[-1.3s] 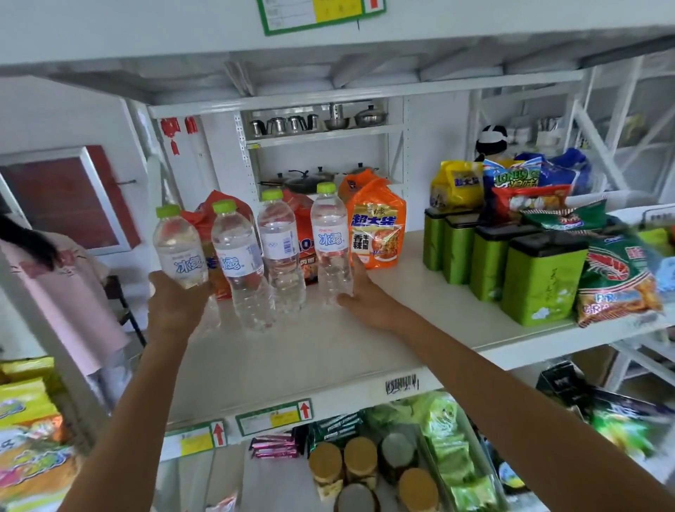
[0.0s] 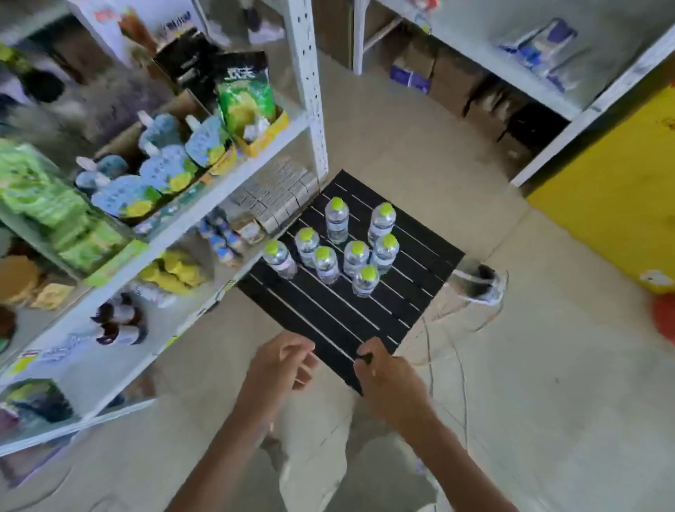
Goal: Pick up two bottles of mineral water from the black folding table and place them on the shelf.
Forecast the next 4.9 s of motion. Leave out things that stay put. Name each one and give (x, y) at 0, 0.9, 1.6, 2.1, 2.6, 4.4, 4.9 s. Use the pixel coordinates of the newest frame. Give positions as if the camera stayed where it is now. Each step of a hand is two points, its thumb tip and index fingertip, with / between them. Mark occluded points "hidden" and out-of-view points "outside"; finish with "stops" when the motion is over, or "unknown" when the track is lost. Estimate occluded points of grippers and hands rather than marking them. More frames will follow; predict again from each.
green-capped water bottle: (280, 259) (283, 260) (256, 299) hidden hidden hidden hidden
green-capped water bottle: (365, 281) (350, 276) (334, 308) hidden hidden hidden hidden
left hand: (303, 351)/(312, 354) (280, 243)/(271, 240) (257, 289)/(238, 296) unknown
right hand: (361, 357)/(359, 352) (359, 266)/(372, 265) (330, 297)/(340, 308) unknown

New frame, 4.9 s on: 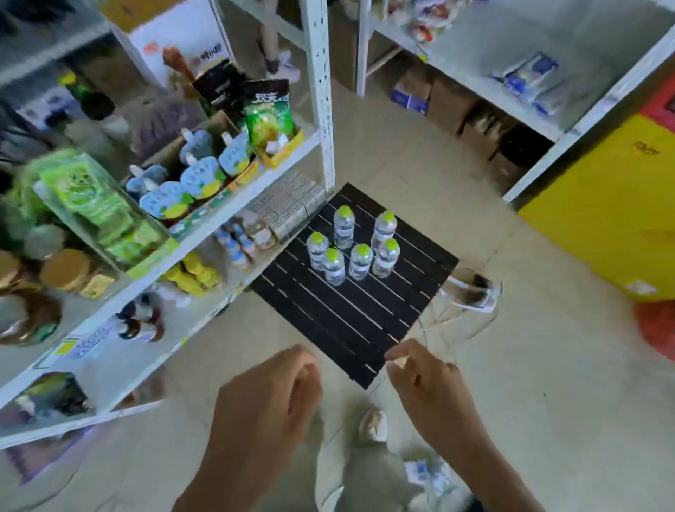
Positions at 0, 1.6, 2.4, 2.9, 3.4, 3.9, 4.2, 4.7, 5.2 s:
green-capped water bottle: (334, 266) (344, 276) hidden hidden hidden hidden hidden hidden hidden
green-capped water bottle: (385, 258) hidden hidden hidden hidden outside outside outside outside
left hand: (318, 376)/(312, 379) (350, 263)/(338, 254) unknown
right hand: (394, 363)/(389, 363) (355, 251)/(365, 248) unknown

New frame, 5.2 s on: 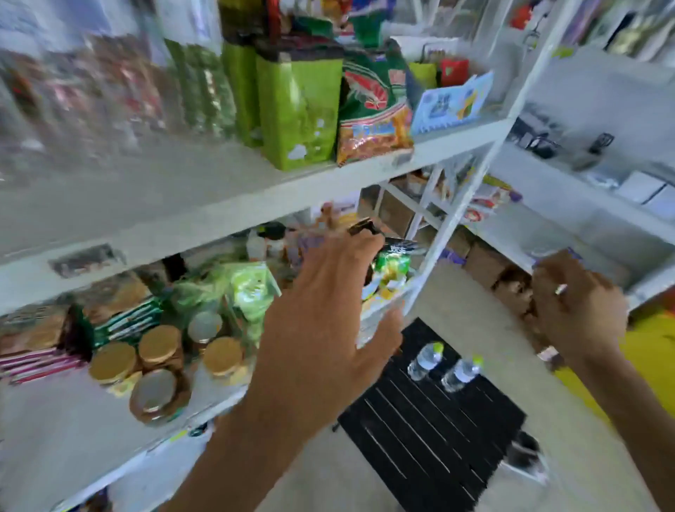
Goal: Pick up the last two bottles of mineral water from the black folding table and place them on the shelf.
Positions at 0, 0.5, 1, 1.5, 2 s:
green-capped water bottle: (425, 361) (425, 361) (431, 364) (441, 369) (356, 128)
green-capped water bottle: (462, 374) (462, 374) (459, 375) (460, 374) (517, 116)
left hand: (395, 304)/(379, 241) (451, 338)/(434, 324) (446, 355)/(436, 335) (470, 353)/(458, 349) outside
right hand: (541, 273)/(540, 276) (477, 348)/(484, 335) (466, 357)/(474, 353) (474, 369)/(479, 359) outside

